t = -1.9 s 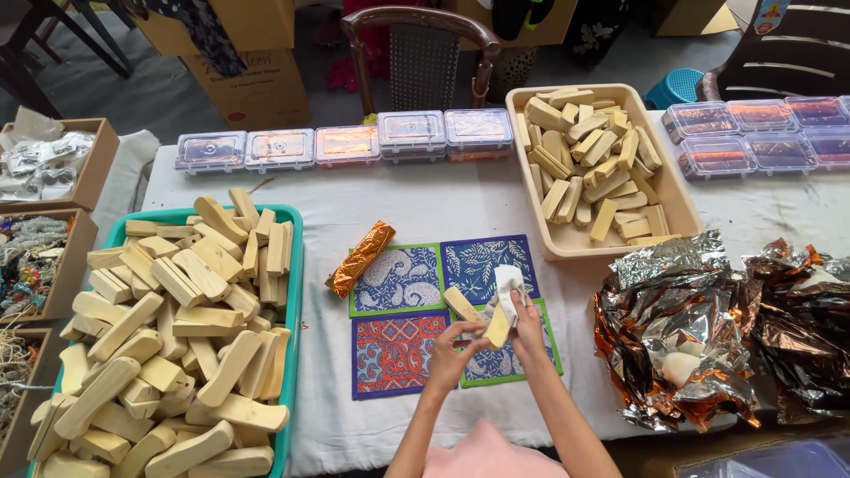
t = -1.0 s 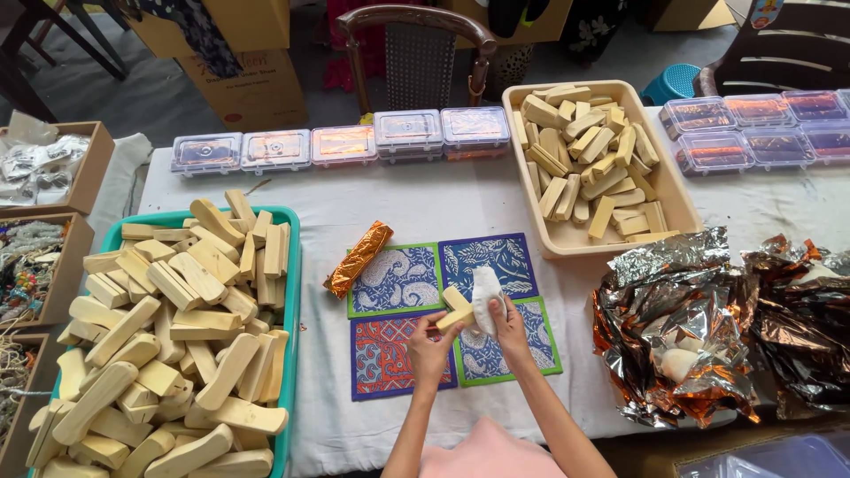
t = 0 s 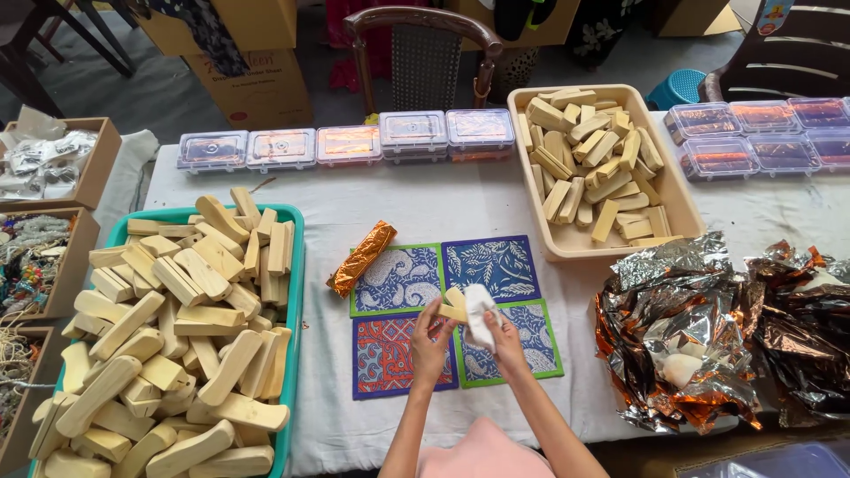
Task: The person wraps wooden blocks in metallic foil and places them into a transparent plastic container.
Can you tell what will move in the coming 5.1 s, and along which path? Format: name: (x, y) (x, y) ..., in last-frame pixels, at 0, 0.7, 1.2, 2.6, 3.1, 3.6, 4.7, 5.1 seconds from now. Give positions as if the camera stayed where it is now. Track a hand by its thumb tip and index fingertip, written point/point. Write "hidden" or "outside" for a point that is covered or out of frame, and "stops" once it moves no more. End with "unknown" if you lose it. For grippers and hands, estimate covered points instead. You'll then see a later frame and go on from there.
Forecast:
pale wooden block: (454, 313) (465, 314) (468, 312) (452, 311) (500, 333) (459, 327) (465, 320) (450, 319)
white wiping cloth: (479, 315) (469, 312) (496, 302) (471, 317) (513, 297) (465, 319) (474, 310) (472, 321)
left hand: (459, 324)/(434, 296) (471, 339)/(453, 308) (452, 319)/(446, 303) (472, 338)/(436, 300) (481, 340)/(480, 329) (476, 342)/(438, 301) (485, 347)/(451, 307) (470, 336)/(429, 300)
right hand: (487, 315)/(478, 310) (479, 313)/(465, 312) (498, 308)/(493, 305) (478, 324)/(472, 319) (516, 306)/(510, 302) (474, 323)/(470, 316) (482, 319)/(469, 318) (480, 328)/(473, 322)

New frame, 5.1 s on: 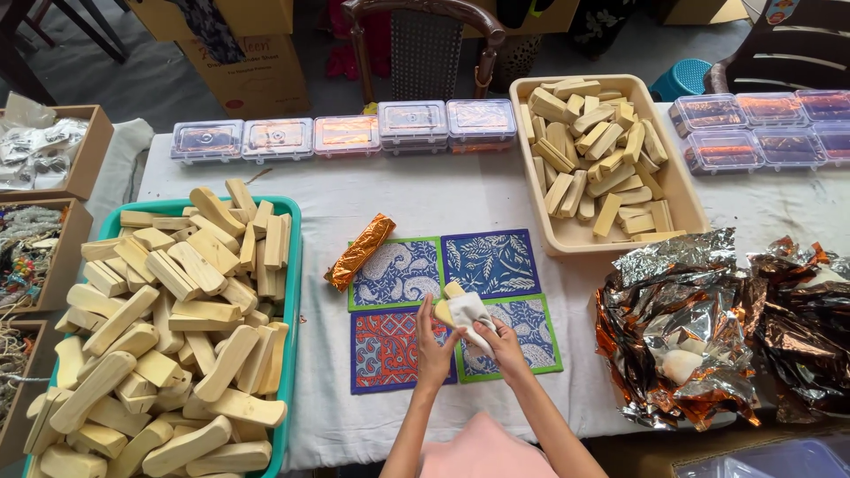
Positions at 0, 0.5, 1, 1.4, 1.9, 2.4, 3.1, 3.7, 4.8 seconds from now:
pale wooden block: (449, 315) (500, 332) (464, 324) (470, 338) (441, 319) (438, 320) (431, 314) (474, 312) (462, 305)
pale wooden block: (456, 291) (456, 291) (456, 291) (456, 291) (456, 291) (456, 291) (460, 318) (479, 322) (464, 317)
white wiping cloth: (471, 316) (512, 293) (472, 315) (486, 325) (586, 196) (568, 216) stops
left hand: (470, 332)/(429, 296) (494, 349)/(490, 327) (484, 343)/(446, 297) (477, 349)/(466, 309) (446, 323)/(437, 314) (442, 323)/(435, 317) (438, 322)/(404, 303) (472, 324)/(466, 285) (439, 324)/(441, 297)
right hand: (479, 323)/(472, 317) (514, 302)/(507, 300) (481, 320)/(471, 316) (485, 323)/(482, 320) (566, 207)/(589, 192) (478, 285)/(501, 255) (468, 332)/(462, 296) (493, 317)/(500, 289) (477, 318)/(473, 293)

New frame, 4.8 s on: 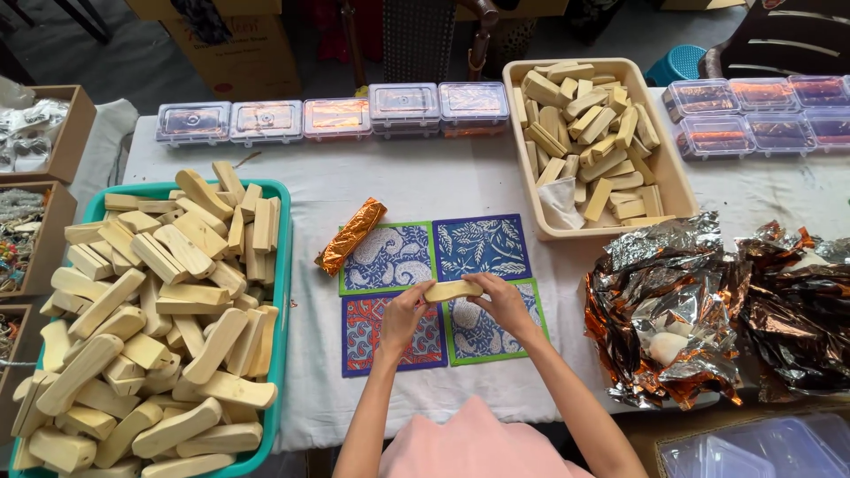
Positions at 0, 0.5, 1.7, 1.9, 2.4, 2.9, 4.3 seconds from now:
left hand: (429, 307)/(431, 279) (429, 313)/(428, 288) (428, 313)/(427, 287) (426, 313)/(426, 287) (435, 328)/(423, 317) (541, 329)/(538, 316) (586, 342)/(590, 329)
right hand: (467, 301)/(463, 276) (467, 311)/(460, 284) (465, 307)/(462, 283) (463, 312)/(461, 282) (588, 343)/(592, 329) (705, 293)/(703, 283) (686, 270)/(693, 265)

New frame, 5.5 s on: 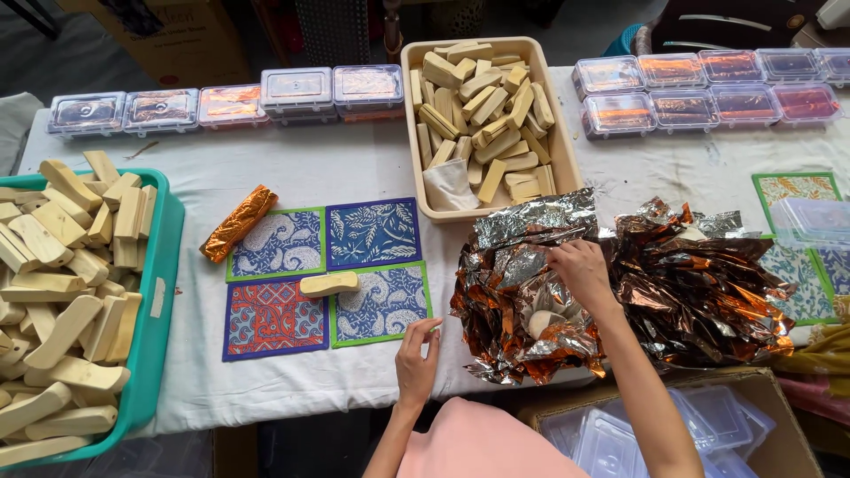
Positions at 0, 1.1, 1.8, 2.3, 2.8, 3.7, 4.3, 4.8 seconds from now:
copper and silver foil sheet: hidden (548, 268) (555, 268) (562, 264) (569, 257) (344, 235) (339, 260) (337, 271)
left hand: (437, 332)/(439, 319) (517, 270)/(523, 252) (515, 289)/(497, 278) (520, 291)/(513, 288) (522, 295)/(511, 297) (393, 299)/(386, 296) (344, 340)/(345, 301) (308, 315)/(317, 300)
right hand: (550, 264)/(552, 259) (558, 269)/(557, 263) (540, 315)/(553, 299) (532, 320)/(554, 300) (537, 312)/(561, 291) (452, 287)/(454, 273) (373, 281)/(381, 265) (378, 278)/(379, 269)

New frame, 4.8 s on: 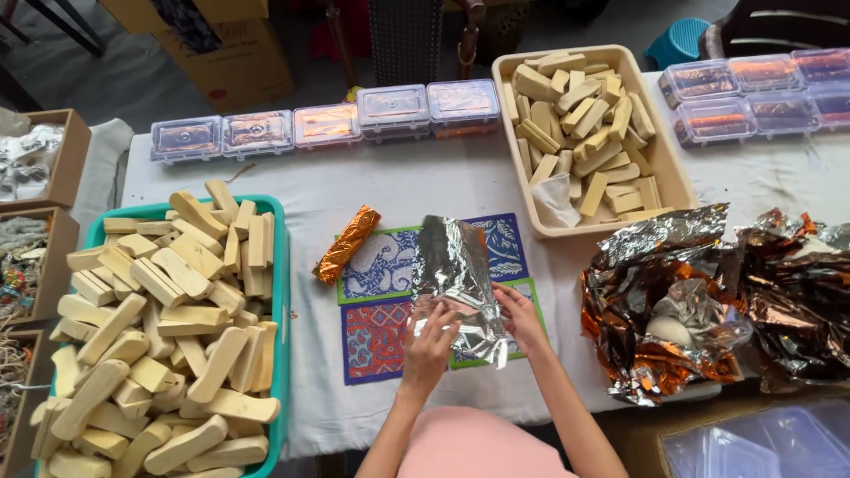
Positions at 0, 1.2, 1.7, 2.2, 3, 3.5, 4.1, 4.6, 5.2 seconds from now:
pale wooden block: hidden (505, 309) (498, 311) (503, 291) (452, 302) (452, 315) stops
pale wooden block: hidden (503, 318) (496, 319) (496, 302) (450, 314) (455, 326) (451, 322) stops
copper and silver foil sheet: (456, 288) (438, 292) (427, 287) (435, 282) stops
left hand: (447, 336)/(457, 322) (434, 332)/(436, 317) (454, 344)/(433, 315) (439, 339)/(443, 320) (446, 336)/(428, 325) (443, 341)/(439, 310) (437, 338)/(428, 307) (442, 344)/(438, 338) (443, 330)/(431, 304)
right hand: (497, 295)/(492, 285) (517, 330)/(519, 303) (508, 329)/(510, 301) (506, 314)/(507, 289) (461, 320)/(455, 292) (464, 328)/(454, 299) (469, 331)/(461, 301) (468, 329)/(458, 298) (464, 337)/(453, 297)

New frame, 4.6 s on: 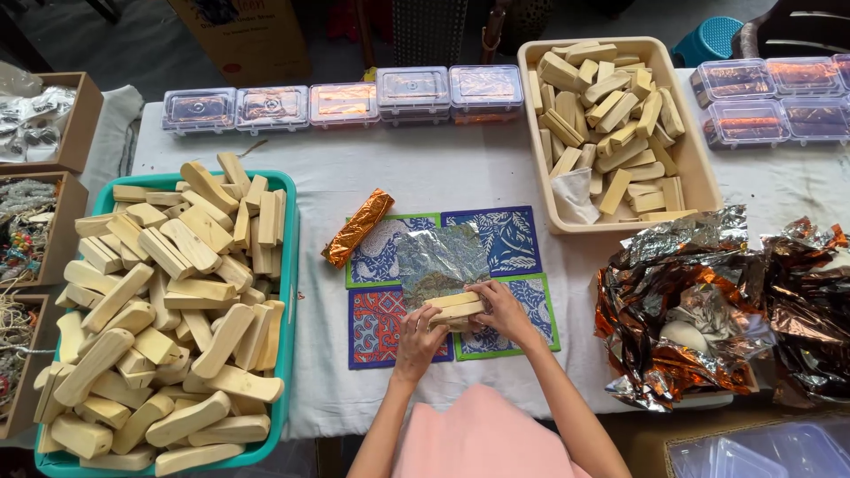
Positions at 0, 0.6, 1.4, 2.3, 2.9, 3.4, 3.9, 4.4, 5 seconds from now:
copper and silver foil sheet: (444, 271) (444, 271) (444, 271) (448, 273) (450, 288) stops
left hand: (447, 334)/(444, 327) (449, 320)/(439, 293) (435, 309)/(432, 291) (444, 322)/(442, 301) (447, 316)/(444, 310) (457, 330)/(449, 309) (455, 328)/(448, 309) (444, 331)/(446, 297) (442, 325)/(440, 295)
right hand: (475, 321)/(467, 289) (470, 329)/(462, 287) (484, 323)/(485, 314) (475, 317)/(472, 290) (477, 310)/(480, 306) (479, 314)/(486, 298) (478, 328)/(472, 305) (478, 324)/(466, 295) (473, 320)/(463, 290)

